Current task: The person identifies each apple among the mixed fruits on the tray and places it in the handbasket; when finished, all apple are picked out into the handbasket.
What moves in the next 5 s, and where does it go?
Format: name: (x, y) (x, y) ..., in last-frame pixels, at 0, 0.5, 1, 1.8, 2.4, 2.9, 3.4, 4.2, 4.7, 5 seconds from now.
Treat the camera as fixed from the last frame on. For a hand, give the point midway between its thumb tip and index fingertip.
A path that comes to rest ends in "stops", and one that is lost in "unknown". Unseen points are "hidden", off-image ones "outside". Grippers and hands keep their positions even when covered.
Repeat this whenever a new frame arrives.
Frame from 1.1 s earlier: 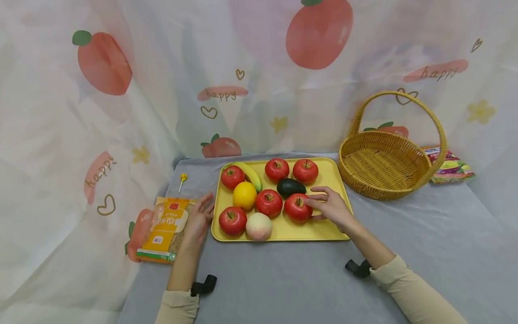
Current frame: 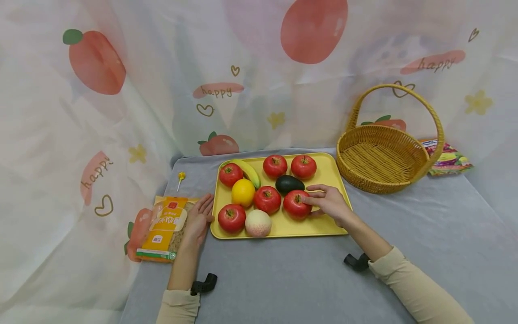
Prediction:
red apple: (297, 204) (299, 203) (303, 196) (314, 183) (324, 168) (330, 156) (337, 147) (347, 141) (352, 140) (354, 142)
right hand: (313, 193) (315, 191) (318, 186) (330, 172) (342, 157) (348, 146) (353, 137) (362, 132) (366, 132) (371, 134)

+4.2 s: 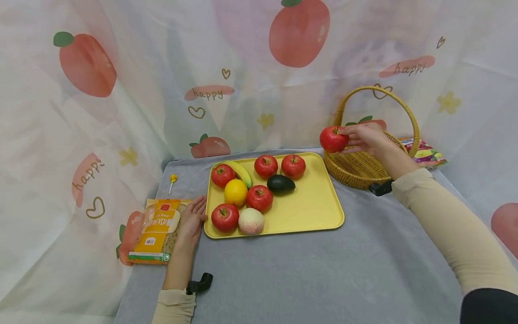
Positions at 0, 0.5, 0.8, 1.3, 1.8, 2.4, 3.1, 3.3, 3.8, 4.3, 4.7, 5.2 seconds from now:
red apple: (333, 139) (338, 138) (340, 140) (341, 141) (341, 148) stops
right hand: (347, 131) (350, 131) (355, 133) (371, 131) (358, 141) (356, 138) (352, 129) (345, 128) (326, 136) (309, 148) (307, 155) (304, 159)

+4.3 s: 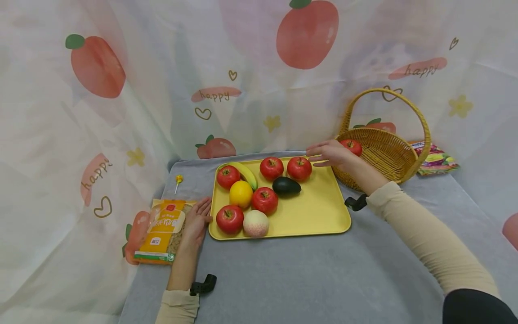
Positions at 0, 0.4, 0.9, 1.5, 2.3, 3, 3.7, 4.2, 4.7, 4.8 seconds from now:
red apple: (299, 168) (299, 168) (300, 169) (300, 169) (301, 160) (315, 152) (335, 147) (347, 148) (353, 155) (354, 157)
right hand: (316, 150) (313, 157) (310, 161) (311, 162) (313, 153) (327, 145) (346, 138) (359, 139) (364, 148) (365, 148)

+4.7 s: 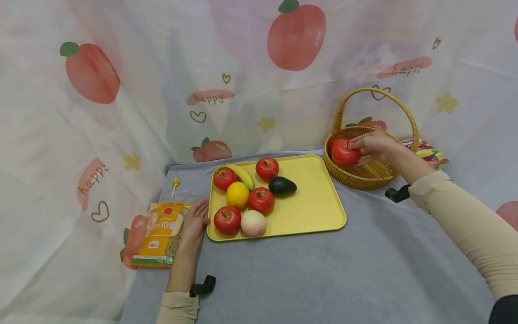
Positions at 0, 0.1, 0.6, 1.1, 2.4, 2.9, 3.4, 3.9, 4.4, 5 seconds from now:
right hand: (356, 145) (357, 146) (359, 151) (357, 148) (358, 147) (358, 149) (358, 143) (334, 147) (311, 164) (291, 178)

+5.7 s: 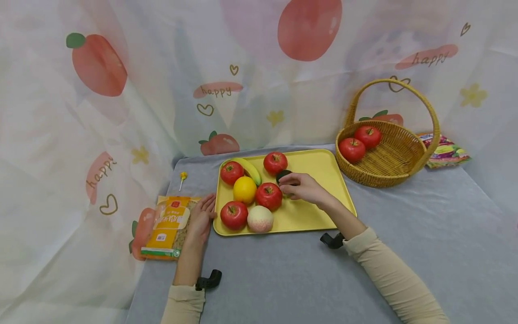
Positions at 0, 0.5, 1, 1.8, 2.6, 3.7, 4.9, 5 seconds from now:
red apple: (269, 197) (268, 196) (268, 197) (270, 197) (279, 185) (304, 164) (347, 147) (350, 147)
right hand: (290, 185) (285, 187) (282, 187) (283, 188) (294, 176) (319, 155) (361, 137) (364, 136)

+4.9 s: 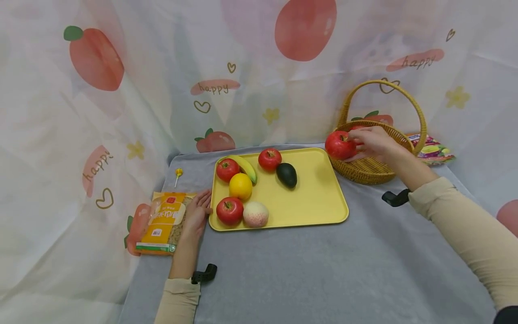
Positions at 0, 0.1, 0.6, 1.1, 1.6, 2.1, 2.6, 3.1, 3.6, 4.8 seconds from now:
red apple: (340, 145) (343, 145) (352, 150) (357, 156) (354, 157) stops
right hand: (353, 135) (356, 135) (364, 141) (368, 145) (365, 147) (363, 149) (362, 143) (345, 130) (312, 138) (283, 152)

